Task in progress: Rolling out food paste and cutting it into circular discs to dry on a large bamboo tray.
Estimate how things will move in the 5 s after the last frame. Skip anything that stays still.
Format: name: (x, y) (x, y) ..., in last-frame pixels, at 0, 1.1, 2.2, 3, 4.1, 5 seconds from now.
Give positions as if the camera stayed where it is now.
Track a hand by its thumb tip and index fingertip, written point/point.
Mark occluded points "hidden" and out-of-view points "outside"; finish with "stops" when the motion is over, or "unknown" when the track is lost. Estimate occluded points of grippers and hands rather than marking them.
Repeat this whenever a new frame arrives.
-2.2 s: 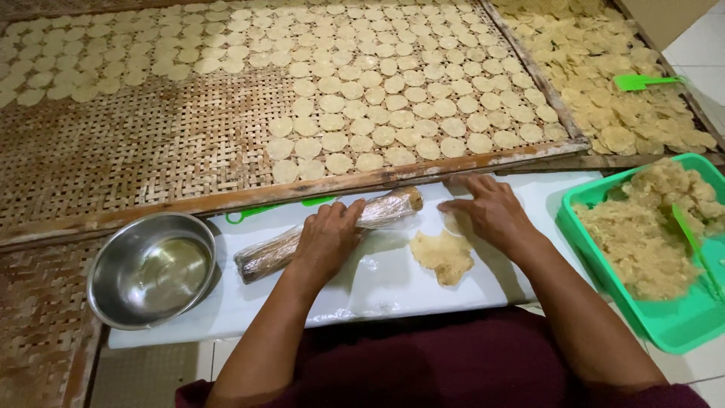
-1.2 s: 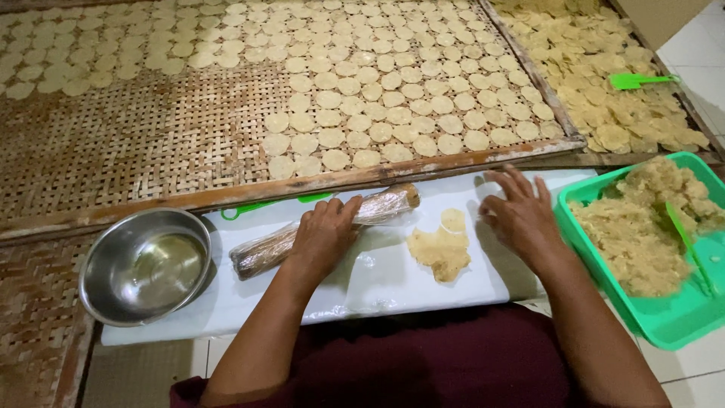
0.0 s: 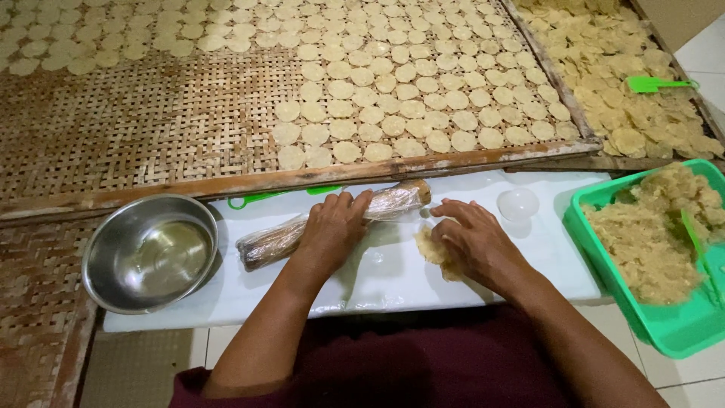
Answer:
flattened sheet of yellow paste: (436, 252) hidden (453, 251) (448, 256) stops
right hand: (444, 247)/(439, 244) (432, 253)/(413, 233) (470, 245)/(460, 245) (498, 231)/(477, 205) (473, 222)/(455, 205) (481, 223)/(469, 218)

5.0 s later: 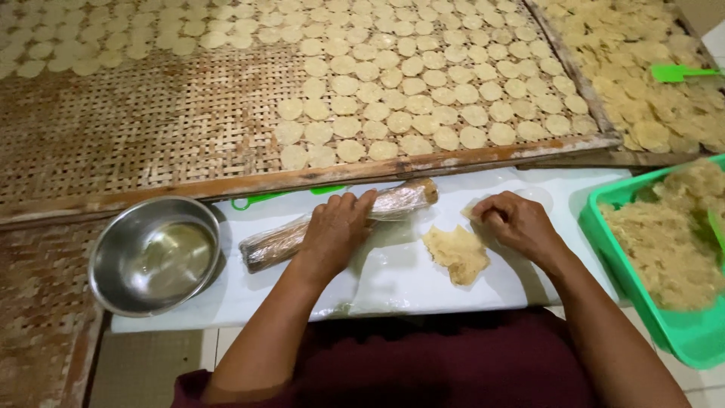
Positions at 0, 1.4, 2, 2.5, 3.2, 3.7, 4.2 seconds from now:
plastic-wrapped wooden rolling pin: (339, 224) (338, 226) (338, 228) (336, 229) (337, 229) (335, 222) (407, 259)
round yellow paste disc: (471, 211) (256, 83) (274, 87) (278, 89) (288, 91) (297, 93) (297, 93)
left hand: (366, 233)/(374, 197) (355, 232)/(363, 193) (352, 240)/(364, 199) (349, 245)/(363, 198) (355, 241)/(366, 195) (359, 220)/(349, 209) (449, 276)/(436, 228)
right hand: (492, 221)/(480, 216) (266, 60)/(259, 54) (286, 73)/(279, 68) (297, 84)/(277, 76) (304, 98)/(282, 77) (340, 139)/(315, 123) (484, 275)/(463, 228)

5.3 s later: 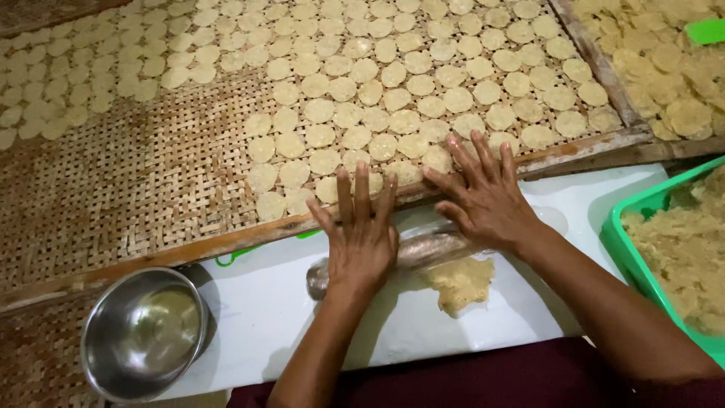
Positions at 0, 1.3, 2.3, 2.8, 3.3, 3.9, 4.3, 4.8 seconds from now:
plastic-wrapped wooden rolling pin: (402, 256) (357, 251) (341, 244) (347, 248) (354, 255) (357, 258) (363, 263) (392, 311)
flattened sheet of yellow paste: (460, 282) (460, 282) (440, 272) (442, 277) (446, 276) (448, 278) (443, 273) (443, 273)
left hand: (382, 222)/(391, 173) (375, 270)/(356, 242) (352, 270)/(324, 231) (359, 275)/(332, 232) (365, 283)/(342, 238) (366, 285)/(346, 242) (371, 288)/(351, 251) (416, 329)/(390, 282)
right hand: (436, 207)/(426, 170) (490, 213)/(470, 196) (440, 244)/(422, 245) (453, 281)/(455, 274) (480, 282)/(472, 274) (483, 288)/(461, 282) (486, 283)/(477, 275) (452, 257)/(433, 229)

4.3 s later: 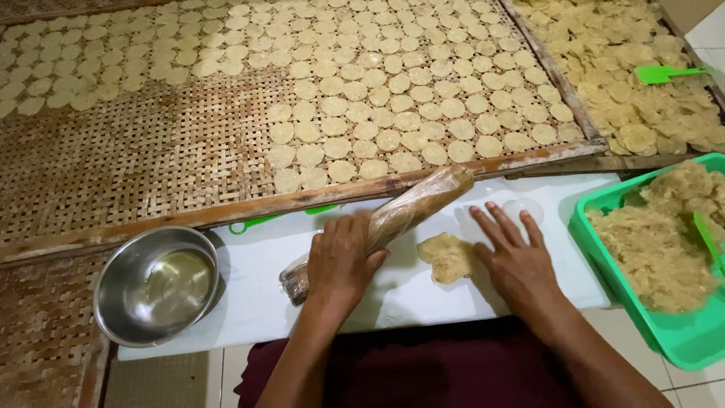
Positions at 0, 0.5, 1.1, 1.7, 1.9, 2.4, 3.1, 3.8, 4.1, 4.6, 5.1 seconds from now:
plastic-wrapped wooden rolling pin: (377, 232) (402, 276) (399, 233) (396, 238) (385, 240) (393, 234) (406, 229) (393, 206) (392, 212) (395, 232) (392, 212)
left hand: (384, 256)/(367, 221) (423, 294)/(401, 250) (400, 198)/(393, 168) (401, 219)/(399, 179) (399, 226)/(399, 186) (391, 204)/(397, 166) (399, 213)/(398, 178) (393, 162)/(393, 128) (397, 178)/(393, 139) (405, 220)/(403, 182) (402, 186)/(392, 150)
right hand: (486, 256)/(477, 250) (459, 227)/(442, 204) (438, 172)/(432, 149) (447, 193)/(439, 161) (444, 196)/(440, 163) (436, 179)/(439, 149) (439, 194)/(437, 160) (426, 147)/(425, 120) (424, 159)/(425, 126) (434, 193)/(432, 161) (431, 163)/(430, 136)

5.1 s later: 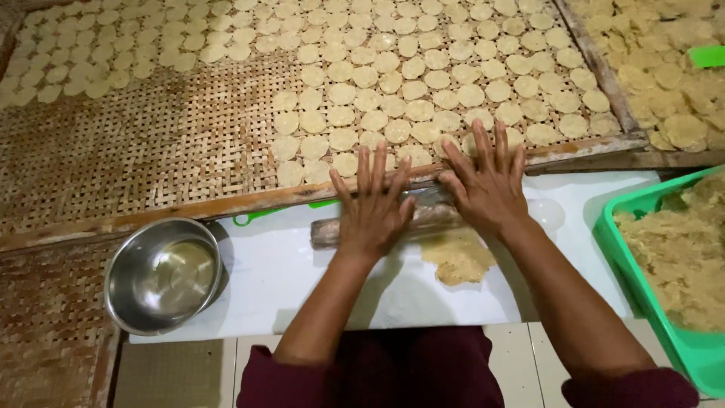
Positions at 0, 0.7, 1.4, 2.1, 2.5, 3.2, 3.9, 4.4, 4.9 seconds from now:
plastic-wrapped wooden rolling pin: (402, 224) (402, 240) (392, 225) (410, 256) (415, 270) (419, 229) (419, 249) (411, 221) (414, 243)
left hand: (414, 198)/(405, 159) (401, 251)/(406, 228) (405, 247)/(407, 209) (418, 268)/(421, 234) (434, 276)/(420, 242) (417, 197)/(423, 159) (426, 241)/(425, 201) (410, 185)/(404, 151) (418, 225)/(409, 184)
right hand: (446, 174)/(446, 144) (456, 254)/(441, 221) (480, 209)/(449, 178) (489, 276)/(464, 241) (464, 254)/(459, 220) (459, 182)/(459, 148) (464, 219)/(467, 180) (448, 163)/(452, 126) (455, 196)/(458, 162)

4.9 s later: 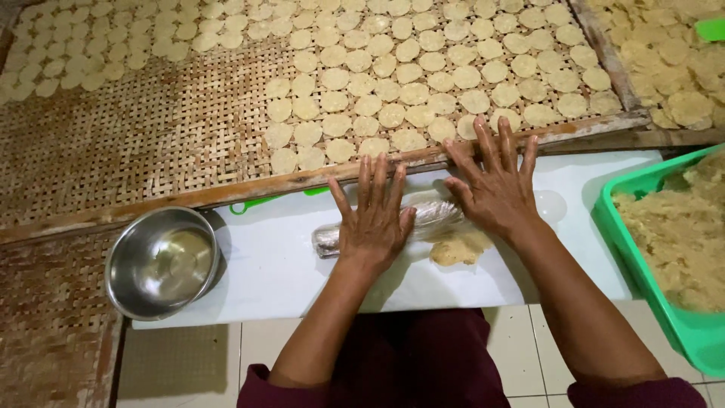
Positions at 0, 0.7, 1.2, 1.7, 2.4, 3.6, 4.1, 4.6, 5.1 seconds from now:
plastic-wrapped wooden rolling pin: (406, 227) (405, 226) (414, 263) (400, 204) (403, 217) (408, 251) (403, 194) (404, 206) (409, 231)
left hand: (410, 209)/(400, 167) (410, 239)/(407, 192) (434, 272)/(409, 227) (410, 160)/(393, 118) (413, 193)/(403, 152) (421, 237)/(413, 194) (393, 137)/(388, 100) (410, 164)/(404, 121) (416, 213)/(408, 172)
right hand: (447, 178)/(450, 143) (457, 236)/(447, 193) (468, 259)/(455, 217) (438, 146)/(446, 104) (445, 179)/(444, 143) (470, 209)/(467, 172) (453, 121)/(461, 91) (448, 145)/(453, 110) (458, 195)/(462, 155)

